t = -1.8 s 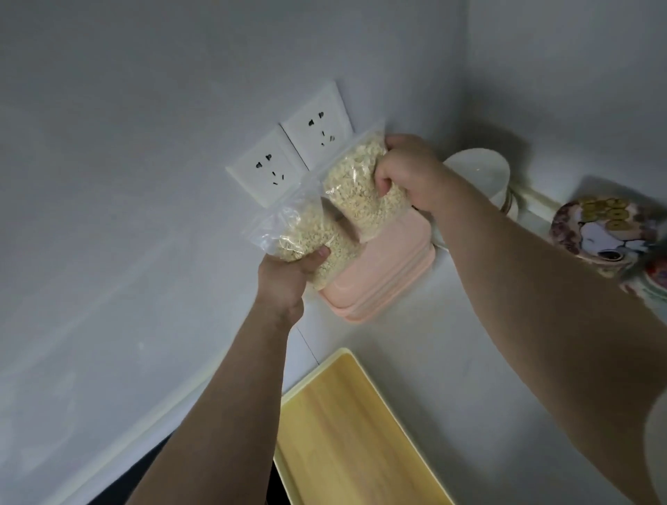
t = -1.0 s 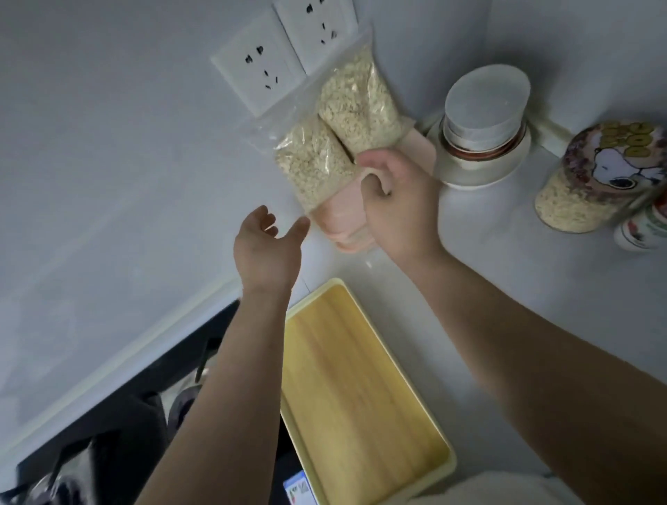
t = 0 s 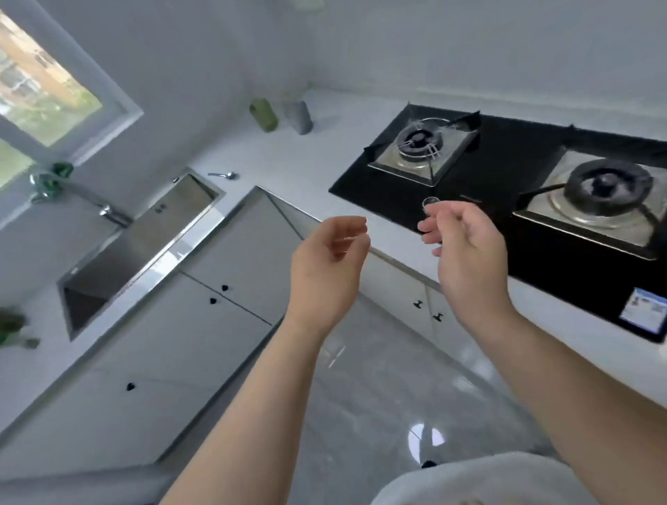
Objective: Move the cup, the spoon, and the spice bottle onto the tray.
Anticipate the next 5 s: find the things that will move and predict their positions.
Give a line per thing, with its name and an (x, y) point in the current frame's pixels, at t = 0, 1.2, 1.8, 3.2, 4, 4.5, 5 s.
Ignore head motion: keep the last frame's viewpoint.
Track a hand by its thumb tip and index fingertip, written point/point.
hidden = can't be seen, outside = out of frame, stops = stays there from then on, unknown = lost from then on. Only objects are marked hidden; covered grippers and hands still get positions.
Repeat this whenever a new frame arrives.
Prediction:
metal spoon: (224, 175) (224, 175) (224, 175) (229, 178) (206, 109) (196, 101) (193, 94)
gray textured glass cup: (299, 117) (299, 117) (299, 117) (303, 113) (238, 132) (213, 130) (210, 128)
left hand: (365, 235)/(370, 221) (130, 197)/(131, 191) (162, 160)/(165, 158) (222, 169)/(223, 170) (196, 103)/(195, 107) (186, 110)/(188, 111) (194, 104)/(196, 100)
right hand: (444, 212)/(426, 211) (160, 166)/(153, 169) (187, 129)/(187, 129) (283, 115)/(307, 110) (223, 138)/(240, 122) (194, 133)/(211, 119) (191, 133)/(209, 114)

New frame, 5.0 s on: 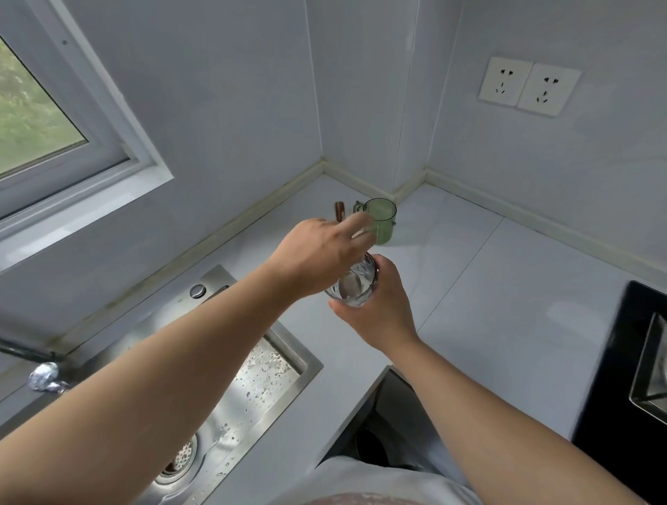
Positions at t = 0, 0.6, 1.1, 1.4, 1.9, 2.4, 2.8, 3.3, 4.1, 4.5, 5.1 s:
metal spoon: (341, 217) (308, 243) (286, 234) (277, 229) (303, 224) (597, 345) outside hidden hidden hidden outside
gray textured glass cup: (352, 281) (330, 273) (312, 254) (307, 244) (339, 248) (634, 423) outside hidden hidden hidden hidden
green ribbed mug: (379, 220) (379, 220) (375, 217) (374, 219) (416, 235) outside hidden hidden hidden hidden outside
left hand: (353, 248)/(359, 239) (326, 245)/(338, 269) (300, 230)/(310, 246) (291, 223)/(303, 237) (322, 220)/(334, 238) (645, 371)/(643, 405) outside unknown
right hand: (328, 299)/(362, 259) (312, 298)/(342, 254) (357, 233)/(376, 195) (357, 221)/(376, 194) (397, 240)/(430, 203) outside unknown

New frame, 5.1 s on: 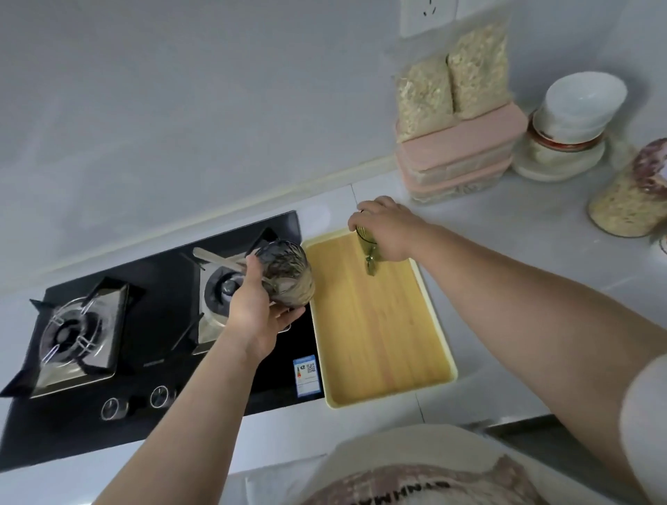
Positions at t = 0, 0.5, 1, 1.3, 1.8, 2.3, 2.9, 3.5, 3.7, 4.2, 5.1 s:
metal spoon: (231, 263) (249, 261) (265, 252) (277, 244) (327, 254) (393, 277) (405, 296) (448, 305) (449, 316) (367, 462) hidden
gray textured glass cup: (285, 274) (300, 272) (310, 268) (319, 263) (360, 272) (411, 308) (411, 318) (413, 317) (413, 318) (413, 318) hidden
green ribbed mug: (370, 237) (380, 230) (383, 230) (380, 222) (380, 221) (380, 221) (380, 221) (380, 221) (380, 221) (380, 221) hidden
left hand: (257, 255)/(279, 267) (271, 251)/(292, 261) (285, 245)/(306, 260) (293, 240)/(315, 253) (341, 248)/(356, 267) (412, 281)/(407, 297) (399, 316)/(406, 298) (382, 330)/(401, 308) (381, 323)/(392, 308) outside unknown
right hand: (383, 246)/(352, 227) (365, 252)/(405, 219) (412, 232)/(406, 226) (412, 217)/(405, 211) (422, 259)/(413, 254) (437, 292)/(422, 299) (411, 283)/(413, 264) (438, 299)/(439, 295) (436, 305)/(446, 302) (226, 466)/(234, 476) unknown

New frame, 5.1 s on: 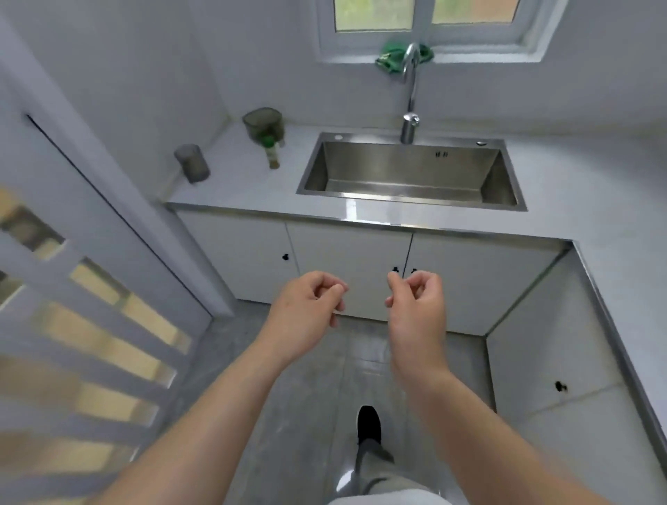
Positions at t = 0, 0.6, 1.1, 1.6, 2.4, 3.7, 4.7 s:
gray ribbed mug: (192, 163) (192, 163) (192, 163) (192, 163) (192, 163) (263, 100) (336, 502)
spice bottle with green cap: (271, 152) (271, 152) (271, 152) (268, 155) (159, 120) (219, 93) (369, 339)
left hand: (338, 288)/(348, 294) (246, 176)/(255, 178) (246, 124)/(249, 120) (255, 146)/(265, 141) (156, 105)/(150, 99) (219, 81)/(218, 74) (348, 336)/(380, 322)
right hand: (392, 273)/(402, 285) (298, 160)/(304, 162) (267, 126)/(268, 127) (277, 129)/(279, 128) (197, 167)/(198, 171) (254, 100)/(248, 110) outside/(335, 460)

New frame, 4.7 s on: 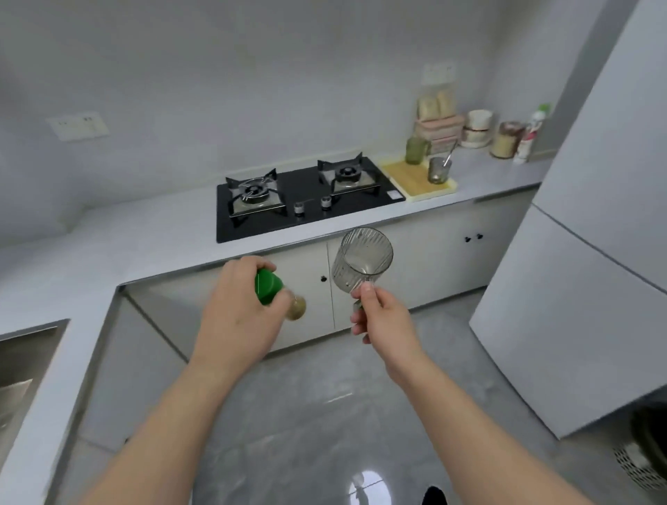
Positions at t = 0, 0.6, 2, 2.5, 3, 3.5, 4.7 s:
gray ribbed mug: (363, 259) (518, 167) (430, 128) (431, 145) stops
spice bottle with green cap: (279, 295) (441, 189) (423, 128) (421, 140) (438, 150) hidden (439, 156)
left hand: (287, 288)/(274, 266) (453, 178)/(445, 165) (429, 120)/(425, 110) (429, 132)/(422, 124) (446, 145)/(440, 136) (454, 165)/(453, 160) (419, 174)/(417, 172)
right hand: (367, 285)/(350, 299) (518, 192)/(502, 203) (436, 130)/(438, 136) (437, 146)/(434, 152) (456, 144)/(456, 150) (467, 175)/(462, 179) (457, 186)/(449, 185)

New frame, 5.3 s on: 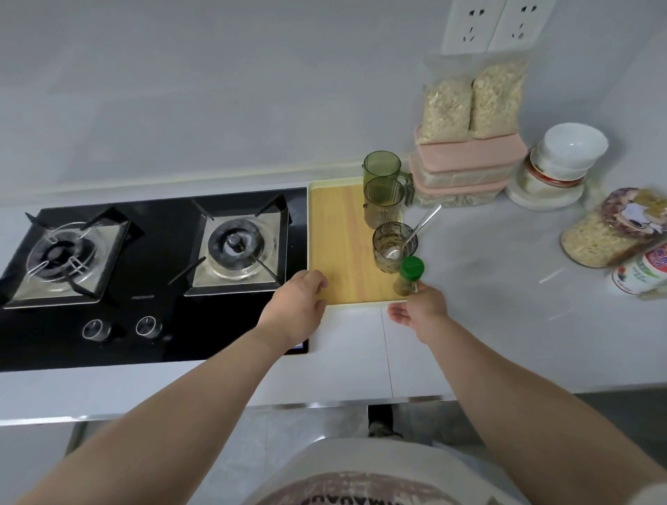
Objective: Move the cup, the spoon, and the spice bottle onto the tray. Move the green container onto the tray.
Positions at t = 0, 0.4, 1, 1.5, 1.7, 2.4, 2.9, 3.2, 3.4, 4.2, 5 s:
yellow wood-pattern tray: (357, 242) (357, 235) (373, 237) (373, 237) hidden hidden hidden hidden hidden hidden hidden
left hand: (320, 297)/(322, 284) (314, 291)/(315, 279) (221, 296)/(221, 293) outside outside unknown
right hand: (415, 308)/(413, 285) (413, 297)/(410, 276) (281, 259)/(272, 263) outside outside unknown

